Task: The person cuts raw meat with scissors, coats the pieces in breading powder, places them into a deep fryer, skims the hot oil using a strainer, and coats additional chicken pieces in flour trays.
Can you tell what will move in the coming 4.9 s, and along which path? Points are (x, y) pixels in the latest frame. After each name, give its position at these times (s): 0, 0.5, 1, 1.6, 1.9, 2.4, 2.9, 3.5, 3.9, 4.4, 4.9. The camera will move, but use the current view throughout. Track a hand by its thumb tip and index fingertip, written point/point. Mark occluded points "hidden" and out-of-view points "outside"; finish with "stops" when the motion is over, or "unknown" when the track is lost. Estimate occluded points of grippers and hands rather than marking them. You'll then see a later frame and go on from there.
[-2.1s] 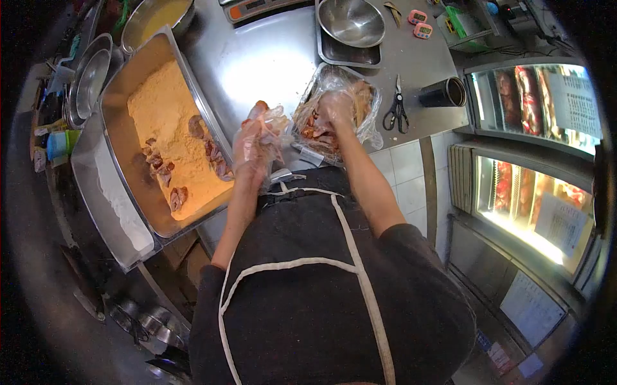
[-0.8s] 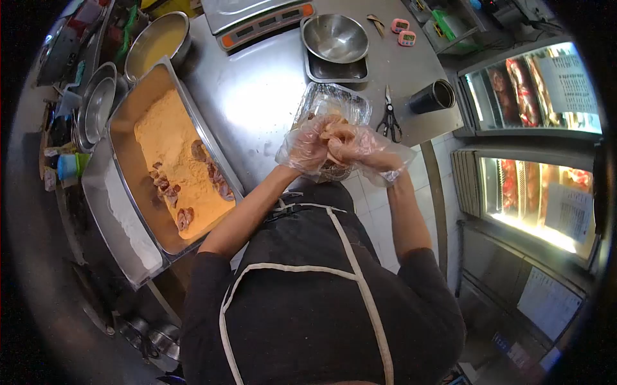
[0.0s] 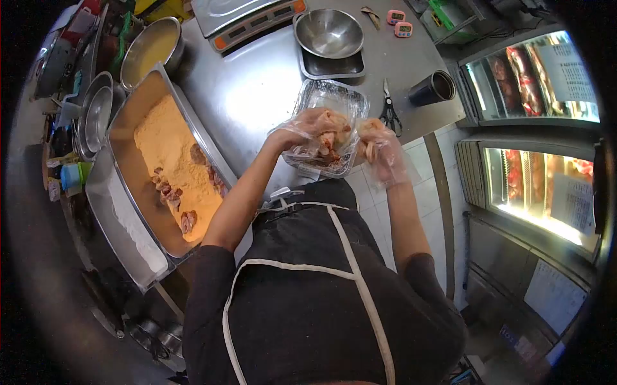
black-handled kitchen scissors: (389, 108) (389, 108) (389, 108) (389, 108) (389, 108) (389, 108) (388, 107) (390, 126) (377, 142) (342, 106) (317, 121)
handful of raw chicken: (326, 123) (315, 109) (326, 106) (318, 122) (312, 125) (323, 108) (308, 103) (317, 77) (338, 61) (356, 76) (347, 72)
left hand: (333, 129)/(335, 116) (323, 112)/(323, 104) (331, 113)/(334, 94) (323, 127)/(319, 122) (314, 125)/(313, 124) (328, 112)/(323, 105) (313, 99)/(312, 99) (319, 84)/(316, 74) (330, 61)/(326, 57) (344, 83)/(342, 77) (349, 70)/(361, 75)
right hand: (365, 133)/(363, 131) (371, 128)/(369, 122) (333, 125)/(326, 110) (327, 134)/(324, 127) (335, 125)/(339, 123) (359, 104)/(354, 103) (389, 111)/(398, 113) (387, 140)/(407, 125) (387, 146)/(372, 148) (368, 117)/(345, 119) (335, 140)/(328, 141)

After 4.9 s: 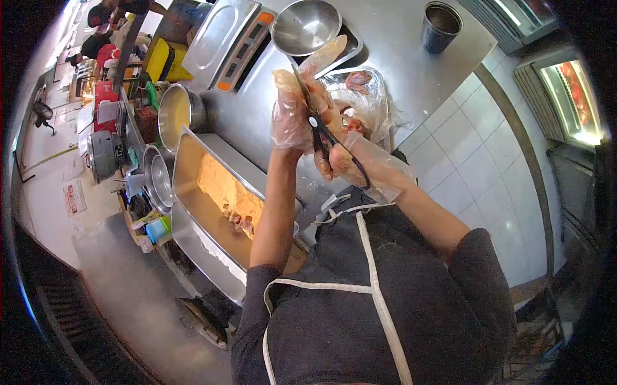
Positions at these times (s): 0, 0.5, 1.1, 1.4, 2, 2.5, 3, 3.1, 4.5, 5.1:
black-handled kitchen scissors: (318, 129) (317, 128) (340, 98) (410, 92) stops
handful of raw chicken: (291, 85) (285, 89) (295, 119) (326, 119) (278, 125) (267, 140) (230, 230) (241, 234) (254, 209) hidden
batch of breaded chicken pieces: (241, 222) (241, 222) (241, 222) (241, 222) (241, 222) (241, 222) (241, 222) (241, 222) (260, 215) (274, 218)
left hand: (282, 87)/(318, 71) (281, 92)/(308, 84) (314, 125)/(303, 120) (327, 123)/(328, 115) (253, 124)/(277, 110) (255, 150)/(271, 126) (217, 299)/(214, 281) (216, 298)/(216, 281) (235, 220)/(237, 215) (249, 228)/(253, 222)
right hand: (323, 153)/(323, 152) (334, 148)/(322, 143) (371, 105)/(348, 112) (406, 90)/(407, 86) (347, 87)/(344, 74) (263, 145)/(267, 133) (232, 236)/(230, 221) (234, 238)/(232, 220) (242, 217)/(243, 200) (265, 218)/(269, 208)

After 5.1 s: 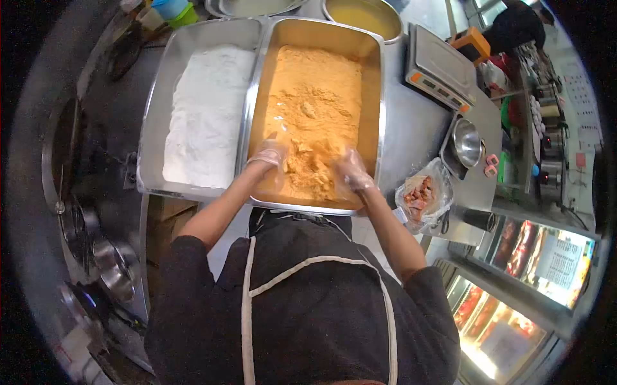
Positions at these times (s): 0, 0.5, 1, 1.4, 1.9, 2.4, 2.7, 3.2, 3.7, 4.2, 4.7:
batch of breaded chicken pieces: (308, 168) (315, 169) (318, 141) (313, 159) (332, 156) (310, 146) (313, 136) (310, 165) (315, 158) (304, 142) (308, 157)
left hand: (285, 146)/(286, 144) (326, 151)/(316, 163) (308, 123)/(306, 122) (314, 161)/(313, 158) (319, 134)/(317, 134) (315, 145)/(315, 137) (300, 136)/(296, 121) (307, 161)/(302, 152) (310, 131)/(306, 133) (300, 146)/(287, 121) (302, 174)/(298, 156)
right hand: (328, 168)/(333, 164) (320, 162)/(318, 167) (311, 138)/(311, 117) (331, 153)/(338, 142) (338, 149)/(340, 142) (319, 146)/(316, 145) (326, 147)/(329, 140) (316, 174)/(325, 154) (315, 156)/(330, 135) (308, 147)/(317, 126) (303, 170)/(314, 140)

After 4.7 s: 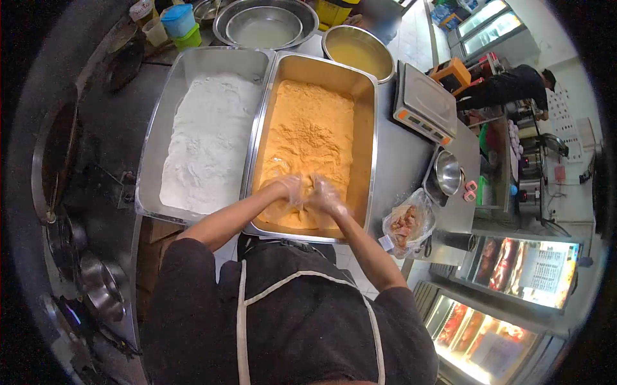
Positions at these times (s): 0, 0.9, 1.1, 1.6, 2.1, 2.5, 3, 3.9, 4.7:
round steel strainer bowl: (264, 27) (261, 28) (259, 27) (253, 6) (351, 2) (364, 51) stops
batch of breaded chicken pieces: (307, 191) hidden hidden hidden hidden hidden hidden (301, 210) (318, 198)
left hand: (299, 205)/(295, 188) (314, 193)/(298, 175) (313, 189)/(298, 172) (314, 191)/(300, 173) (316, 198)/(300, 179) (316, 200)/(299, 177) (302, 209)/(278, 180) (305, 214)/(287, 184) (317, 206)/(315, 181)
right hand: (302, 202)/(312, 174) (291, 31)/(293, 30) (290, 28)/(294, 29) outside (380, 26)/(384, 29) (389, 67)/(389, 72) (333, 187)/(338, 165) (309, 214)/(312, 195) (377, 108)/(368, 100)

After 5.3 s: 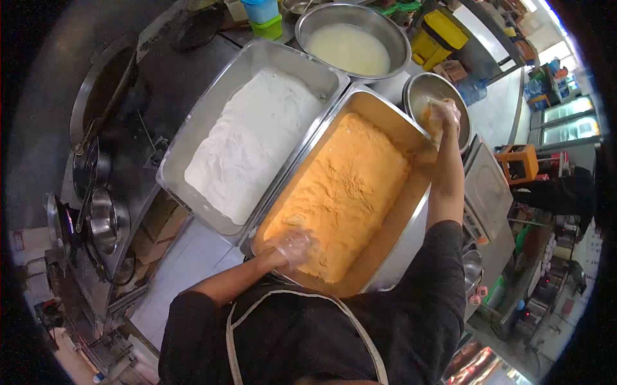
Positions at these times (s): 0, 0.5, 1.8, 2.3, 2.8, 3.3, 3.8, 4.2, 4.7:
batch of breaded chicken pieces: (322, 242) (319, 236) (325, 222) (418, 140) (443, 103) (436, 116) stops
left hand: (308, 258)/(314, 246) (310, 238)/(311, 213) (322, 206)/(332, 208) (419, 137)/(426, 141) (445, 112)/(447, 100) (430, 122)/(441, 110) (311, 260)/(312, 242) (324, 211)/(325, 197) (341, 207)/(340, 196)
right hand: (432, 108)/(441, 105) (335, 251)/(337, 227) (317, 238)/(331, 226) (411, 159)/(417, 149) (441, 112)/(441, 111) (464, 142)/(465, 139) (320, 265)/(328, 253) (350, 248)/(355, 244) (361, 219)/(361, 220)

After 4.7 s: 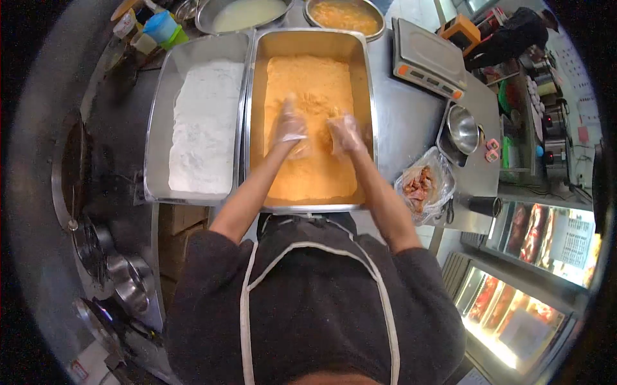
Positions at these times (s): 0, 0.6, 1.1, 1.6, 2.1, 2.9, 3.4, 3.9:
round steel strainer bowl: (344, 16) (344, 16) (344, 16) (344, 16) (341, 17) (342, 18) (344, 13) outside
batch of breaded chicken pieces: (344, 16) (344, 16) (344, 16) (336, 13) (340, 14) (342, 16) (344, 15) outside
left hand: (304, 119)/(299, 113) (335, 133)/(328, 113) (319, 164)/(300, 143) stops
right hand: (329, 120)/(330, 122) (334, 33)/(334, 32) (346, 3)/(347, 3) (357, 5)/(360, 8) (365, 6)/(368, 8) (376, 12)/(378, 14) (378, 11)/(380, 10) (386, 3)/(391, 9)

